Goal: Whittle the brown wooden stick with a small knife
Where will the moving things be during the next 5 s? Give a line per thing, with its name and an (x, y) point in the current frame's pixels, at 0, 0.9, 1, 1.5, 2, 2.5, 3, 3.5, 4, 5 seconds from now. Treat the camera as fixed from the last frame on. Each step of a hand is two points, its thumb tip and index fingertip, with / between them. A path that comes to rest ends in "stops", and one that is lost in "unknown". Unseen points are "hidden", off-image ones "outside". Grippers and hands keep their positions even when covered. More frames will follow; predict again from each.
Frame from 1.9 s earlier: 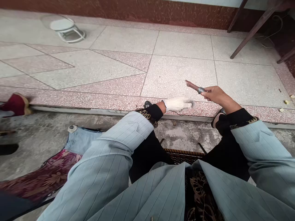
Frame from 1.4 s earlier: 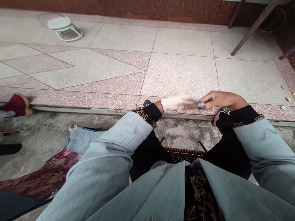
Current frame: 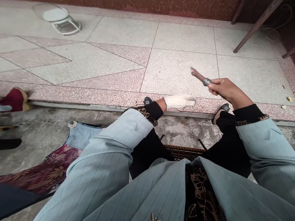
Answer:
brown wooden stick with wire coil: (207, 82) (212, 81) (211, 80) (205, 94) (205, 91) (204, 88) (205, 96) (206, 85) (201, 107) (202, 115)
small bent twig on thin wire: hidden hidden (188, 116) (182, 122) (187, 120) (191, 118) (186, 115) (179, 127) stops
left hand: (196, 104)/(194, 108) (196, 94)/(195, 100) (197, 98)/(195, 103) (192, 108)/(192, 109) (196, 98)/(194, 101) (195, 106)/(192, 109) (195, 98)/(194, 101) (193, 99)/(192, 102) (193, 102)/(191, 103) (195, 110)/(195, 110)
right hand: (205, 86)/(205, 88) (209, 79)/(209, 83) (208, 79)/(209, 83) (202, 96)/(203, 96) (205, 96)/(200, 96) (203, 92)/(203, 92) (204, 100)/(199, 101) (204, 89)/(205, 91) (201, 111)/(200, 111) (204, 119)/(204, 117)

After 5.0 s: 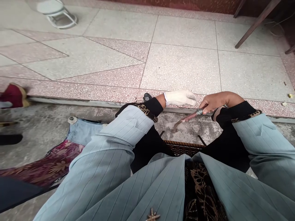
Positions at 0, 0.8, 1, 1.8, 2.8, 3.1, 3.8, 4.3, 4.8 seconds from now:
brown wooden stick with wire coil: (201, 111) (205, 92) (201, 106) (203, 94) (207, 84) (201, 108) (204, 86) (209, 80) (208, 79)
small bent twig on thin wire: (177, 124) hidden hidden hidden (185, 121) (179, 119) (176, 116) (175, 114) (176, 117)
left hand: (194, 105)/(194, 106) (192, 100)/(192, 102) (192, 100)/(192, 100) (192, 94)/(190, 98) (196, 99)/(193, 102) (191, 93)/(190, 96) (194, 101)/(194, 102) (195, 91)/(194, 96) (196, 97)/(194, 100)
right hand: (203, 114)/(203, 113) (200, 98)/(202, 97) (201, 108)/(201, 104) (202, 98)/(203, 98) (204, 88)/(208, 89) (201, 108)/(202, 105) (203, 90)/(205, 91) (207, 81)/(204, 85) (204, 82)/(208, 86)

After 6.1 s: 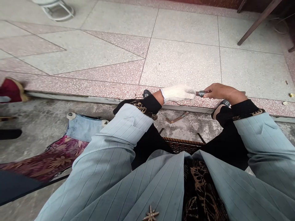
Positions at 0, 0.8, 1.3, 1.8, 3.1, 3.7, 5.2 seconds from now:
brown wooden stick with wire coil: (204, 94) (209, 78) (208, 80) (204, 100) (206, 95) (209, 76) (202, 107)
small bent twig on thin wire: (177, 118) (175, 115) (174, 113) (173, 112) hidden hidden (179, 117)
left hand: (194, 98)/(191, 101) (197, 96)/(194, 100) (197, 96)/(194, 100) (192, 92)/(192, 95) (195, 88)/(194, 91) (198, 96)/(196, 100) (195, 96)/(193, 98)
right hand: (203, 98)/(204, 98) (206, 81)/(209, 84) (206, 84)/(207, 85) (205, 104)/(203, 104) (207, 100)/(202, 99) (207, 80)/(208, 82) (204, 110)/(197, 109)

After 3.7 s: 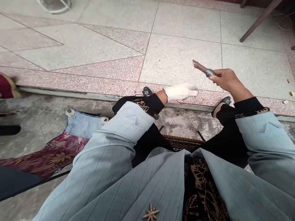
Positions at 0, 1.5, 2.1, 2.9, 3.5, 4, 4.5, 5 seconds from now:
brown wooden stick with wire coil: (211, 74) (203, 105) (205, 91) (216, 74) (201, 111) (214, 77) (200, 105) (199, 107)
small bent twig on thin wire: hidden (179, 115) hidden hidden (184, 120) (173, 113) stops
left hand: (199, 94)/(197, 98) (196, 94)/(194, 96) (195, 101)/(191, 106) (199, 97)/(196, 101) (193, 102)/(189, 105) (198, 99)/(196, 104) (193, 102)/(189, 105) (194, 99)/(192, 101)
right hand: (208, 78)/(210, 80) (205, 109)/(198, 107) (204, 95)/(203, 95) (213, 73)/(211, 80) (202, 115)/(202, 115) (209, 77)/(211, 84) (199, 109)/(202, 110) (201, 112)/(203, 113)

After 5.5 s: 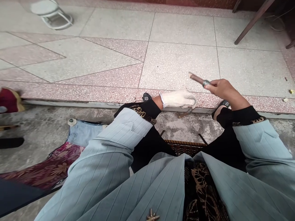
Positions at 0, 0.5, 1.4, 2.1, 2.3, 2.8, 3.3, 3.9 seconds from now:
brown wooden stick with wire coil: (207, 84) (202, 103) (204, 95) (211, 79) (205, 86) (202, 111) (214, 75) (212, 79)
small bent twig on thin wire: (185, 114) (170, 119) (178, 119) (181, 116) (179, 117) (173, 118) (185, 118) hidden
left hand: (195, 104)/(195, 107) (194, 99)/(193, 101) (193, 108)/(191, 110) (198, 101)/(196, 106) (196, 105)/(194, 110) (194, 105)/(189, 108) (200, 101)/(197, 105) (196, 102)/(200, 104)
right hand: (203, 87)/(207, 90) (202, 108)/(205, 109) (199, 99)/(204, 100) (209, 76)/(209, 84) (201, 89)/(206, 92) (202, 115)/(209, 115) (212, 72)/(211, 80) (208, 81)/(212, 84)

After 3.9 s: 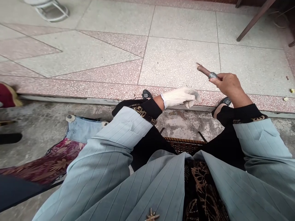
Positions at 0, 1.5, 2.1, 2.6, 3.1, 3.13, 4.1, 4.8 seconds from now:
brown wooden stick with wire coil: (213, 77) (205, 82) (203, 79) (206, 81) (204, 109) (204, 109) (200, 110) (209, 78)
left hand: (197, 100)/(201, 102) (196, 91)/(197, 93) (194, 91)/(194, 93) (193, 95)/(194, 97) (194, 101)/(194, 103) (194, 99)/(195, 101) (192, 98)/(192, 98) (198, 102)/(198, 106)
right hand: (209, 79)/(214, 82) (207, 76)/(196, 83) (201, 74)/(198, 80) (202, 84)/(203, 81) (203, 109)/(201, 106) (204, 108)/(201, 106) (202, 114)/(202, 113) (205, 80)/(209, 83)

